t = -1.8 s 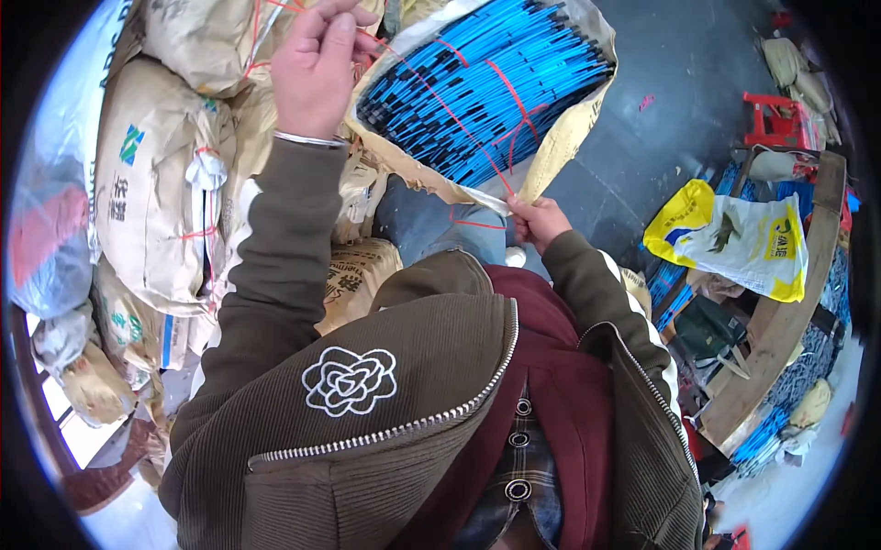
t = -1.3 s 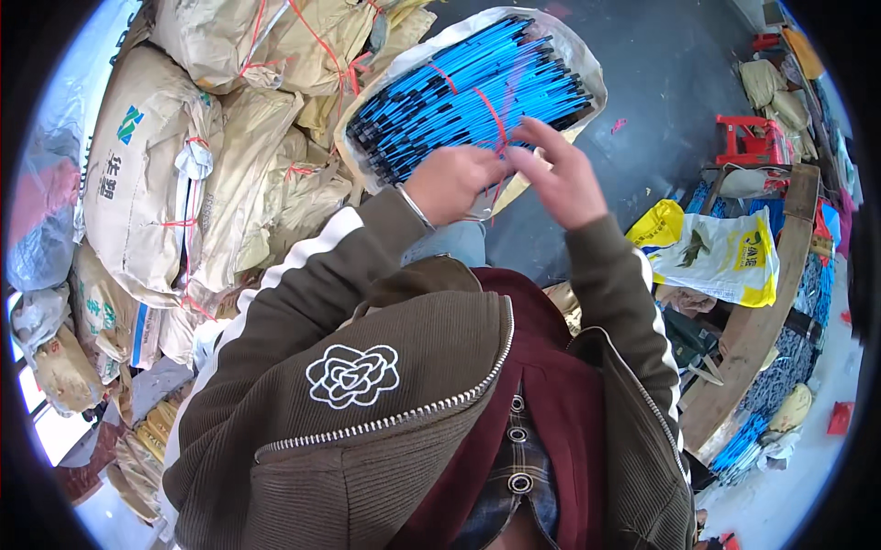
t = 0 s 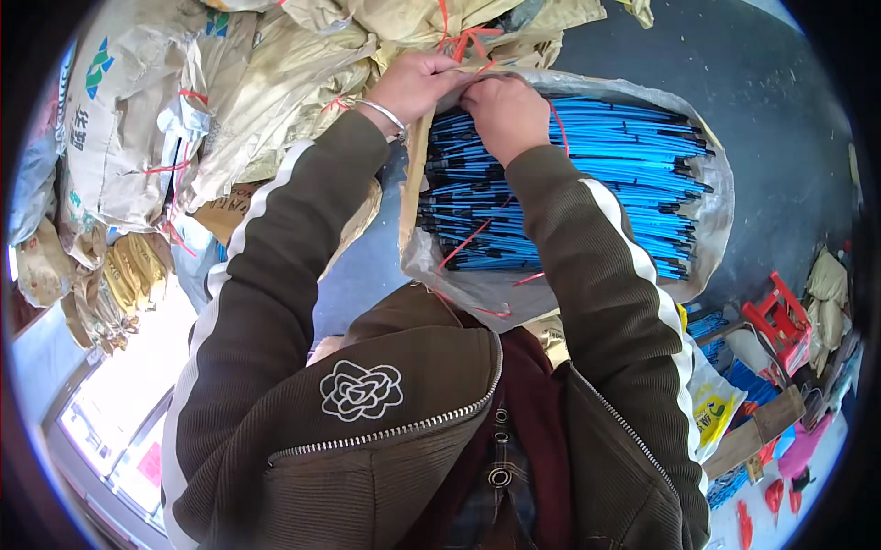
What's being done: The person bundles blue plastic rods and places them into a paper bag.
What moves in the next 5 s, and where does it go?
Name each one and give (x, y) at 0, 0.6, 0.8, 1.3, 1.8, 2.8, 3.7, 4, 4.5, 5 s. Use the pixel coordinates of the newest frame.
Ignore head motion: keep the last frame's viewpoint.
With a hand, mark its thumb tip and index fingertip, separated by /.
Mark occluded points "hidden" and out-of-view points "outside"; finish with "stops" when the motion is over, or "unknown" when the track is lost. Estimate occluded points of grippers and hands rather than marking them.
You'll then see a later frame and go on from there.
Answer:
brown paper bag of blue rods: (567, 186) (551, 196) (549, 213) (530, 221) (523, 219) (542, 226) (556, 229) (569, 232) (551, 239) (562, 219)
red plastic string: (557, 126) (557, 145) (560, 158) (520, 267) (499, 281) (496, 273) (518, 263) (531, 268) (460, 227) (518, 332)
left hand: (464, 77)/(465, 80) (447, 143)/(449, 135) (452, 163)/(454, 156) (472, 204)/(476, 181) (456, 153)/(460, 152) (475, 142)/(471, 140) (412, 107)/(430, 116) (451, 113)/(457, 125) (468, 115)/(471, 111) (479, 103)/(486, 106)
right hand: (462, 98)/(475, 97) (467, 117)/(490, 124) (476, 138)/(492, 139) (499, 166)/(496, 157) (500, 155)/(503, 149) (503, 151)/(509, 152) (477, 143)/(487, 138) (491, 136)/(501, 132) (539, 324)/(538, 317) (556, 419)/(550, 409)

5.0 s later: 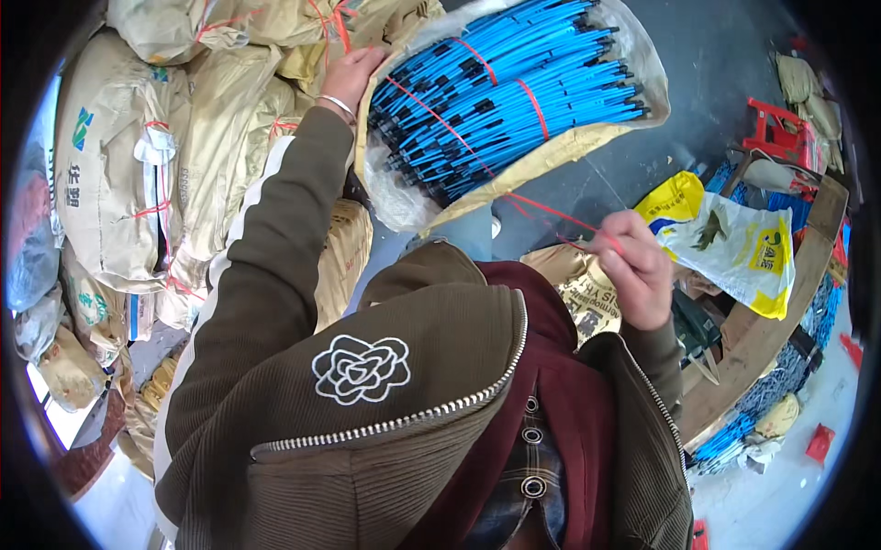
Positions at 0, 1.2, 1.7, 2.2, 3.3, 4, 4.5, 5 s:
brown paper bag of blue rods: (507, 103) (500, 70) (509, 85) (518, 90) (512, 87) (512, 87) (499, 84) (494, 73)
red plastic string: (512, 195) (489, 93) (503, 110) (509, 67) (488, 79) (490, 77) (427, 81) (439, 90)
left hand: (381, 48)/(390, 52) (497, 133)/(492, 142) (502, 132)/(498, 136) (502, 128)/(497, 136) (468, 122)/(477, 116) (465, 102)/(461, 91) (420, 76)/(418, 99) (386, 45)/(384, 68)
right hand: (598, 247)/(587, 246) outside outside outside (489, 126)/(483, 124) (492, 106)/(486, 100) (452, 100)/(447, 105) (490, 127)/(485, 117)

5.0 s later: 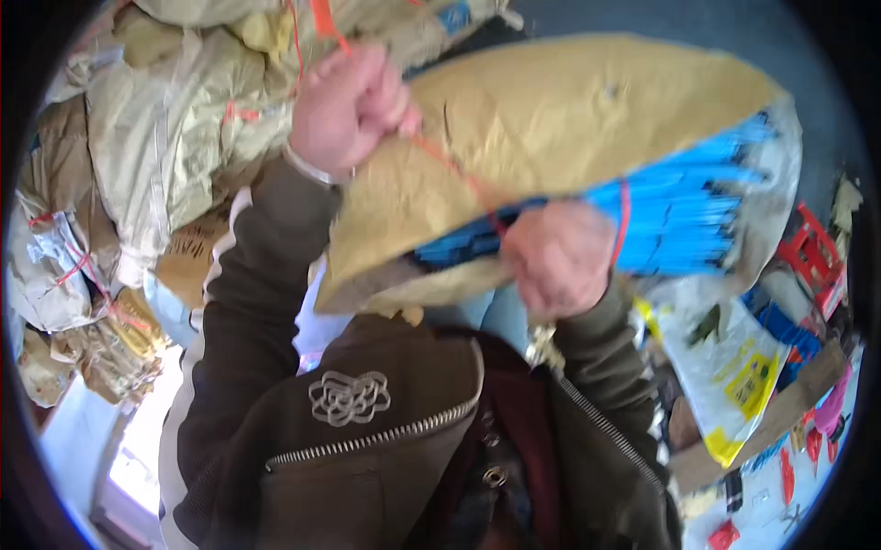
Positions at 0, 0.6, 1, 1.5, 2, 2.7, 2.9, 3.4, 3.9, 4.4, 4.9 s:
brown paper bag of blue rods: (564, 172) (561, 201) (561, 193) (565, 188) (576, 198) (568, 199) (564, 194) (572, 188) (573, 177) stops
red plastic string: (454, 168) (478, 186) (471, 205) (466, 189) (487, 208) (477, 160) (442, 140) (427, 155) (433, 156) (429, 141) (432, 146)
left hand: (379, 44)/(367, 92) (383, 150)/(377, 154) (450, 165)/(412, 113) (452, 120)/(405, 126) (479, 216)/(469, 210) (464, 186)/(470, 177) (453, 170)/(463, 171) (431, 187)/(429, 184) (429, 141)/(407, 121) (423, 168)/(431, 156) (420, 181)/(421, 172)
right hand: (517, 248)/(514, 243) (501, 260)/(498, 257) (493, 260)/(491, 257) (490, 260)/(489, 254) (495, 264)/(493, 259) (475, 187)/(477, 157) (464, 193)/(474, 157) (445, 190)/(433, 166) (440, 174)/(444, 158) (446, 172)/(448, 165) (448, 178)/(448, 167)

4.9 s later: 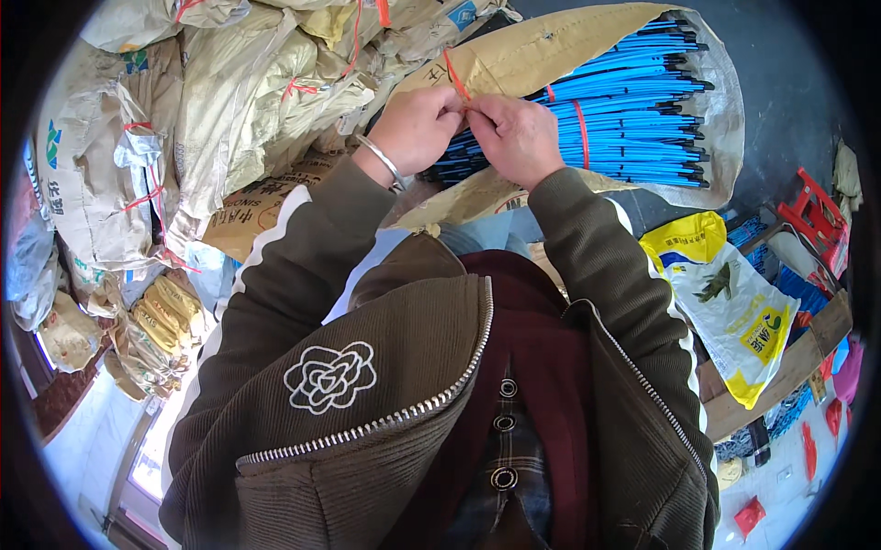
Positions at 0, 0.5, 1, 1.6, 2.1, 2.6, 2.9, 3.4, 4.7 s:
brown paper bag of blue rods: (564, 110) (563, 111) (570, 111) (592, 129) (607, 120) (607, 143) (597, 134) (594, 128) (583, 119)
red plastic string: (463, 96) (464, 108) (474, 109) (642, 132) (590, 247) (566, 207) (590, 228) (553, 239) (570, 226)
left hand: (455, 121)/(456, 116) (440, 111)/(432, 93) (443, 123)/(442, 99) (505, 104)/(503, 95) (614, 170)/(610, 154) (598, 198)/(592, 192) (589, 220)/(588, 216) (599, 217)/(605, 213) (609, 171)/(595, 164)
right hand: (475, 116)/(474, 110) (479, 111)/(480, 107) (494, 106)/(494, 100) (784, 225)/(786, 206) (627, 307)/(628, 305) (611, 224)/(607, 216) (614, 207)/(603, 186) (609, 192)/(605, 180) (603, 186)/(609, 169)

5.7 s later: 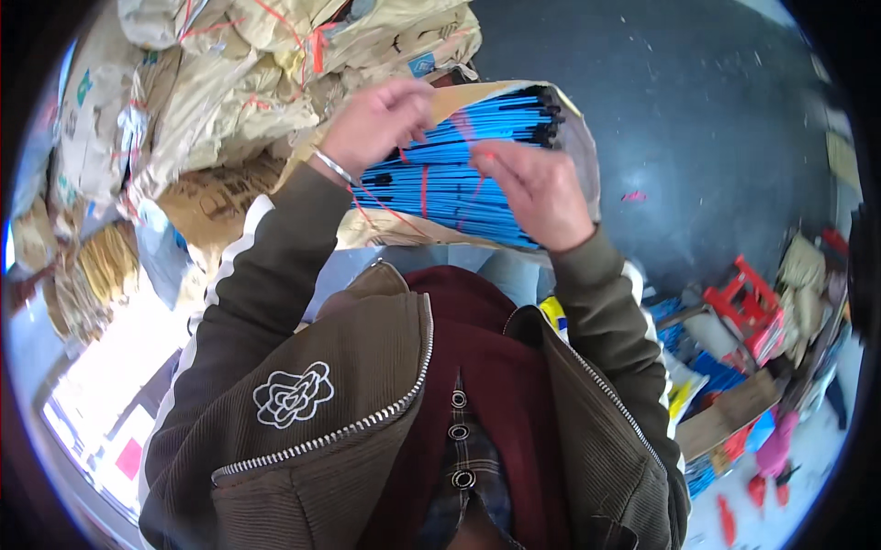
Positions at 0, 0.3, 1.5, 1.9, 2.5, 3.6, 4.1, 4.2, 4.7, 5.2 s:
brown paper bag of blue rods: (447, 165) (432, 189) (420, 166) (440, 160) (432, 160) (444, 156) (448, 152) (453, 162) (458, 160) (436, 141)
red plastic string: (465, 137) (450, 155) (436, 155) (391, 217) (460, 229) (477, 134) (480, 227) (485, 129) (492, 156) (473, 140)
left hand: (432, 108)/(441, 95) (413, 125)/(406, 96) (404, 108)/(410, 105) (452, 96)/(461, 85) (454, 86)/(454, 88) (473, 103)/(474, 98) (482, 106)/(483, 104) (486, 70)/(483, 86) (505, 80)/(486, 82) (485, 81)/(481, 97)
right hand: (482, 165)/(477, 150) (447, 103)/(436, 93) (418, 124)/(419, 120) (463, 105)/(465, 103) (460, 104)/(468, 106) (504, 103)/(511, 103) (510, 101)/(518, 100) (509, 97)/(517, 97) (510, 93)/(515, 96) (505, 80)/(509, 67)

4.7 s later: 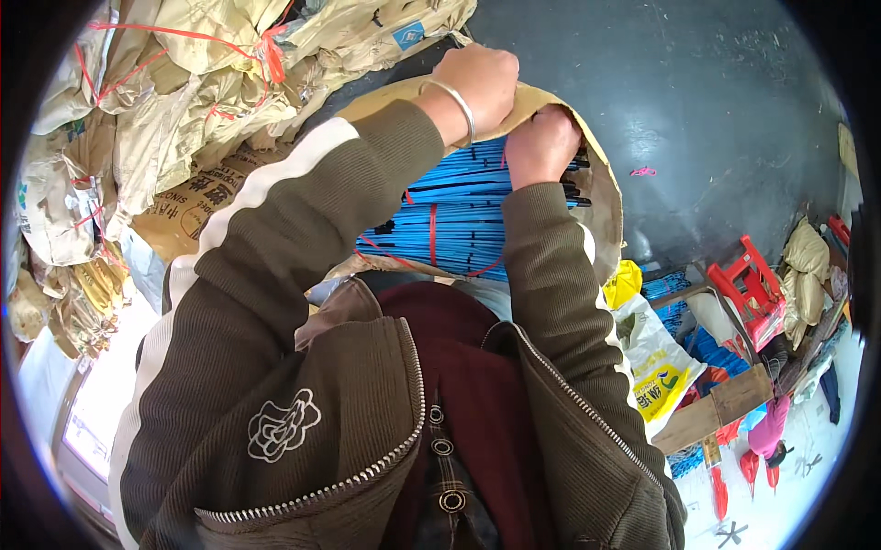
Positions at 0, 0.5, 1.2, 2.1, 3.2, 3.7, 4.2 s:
brown paper bag of blue rods: (461, 186) (435, 198) (460, 229) (485, 189) (407, 196) (410, 192) (410, 179)
red plastic string: (501, 179) (483, 197) (485, 213) (475, 184) (447, 179) (415, 219) (405, 192)
left hand: (517, 82)/(493, 81) (499, 115)/(493, 133) (516, 122)/(521, 129) (473, 185)/(462, 182) (410, 201)/(418, 206) (372, 190)/(371, 189) (373, 190)/(368, 187)
right hand: (524, 98)/(529, 99) (532, 124)/(537, 101) (530, 184)/(547, 161) (491, 212)/(510, 196) (434, 197)/(436, 183) (431, 231)/(436, 222) (422, 224)/(425, 219)

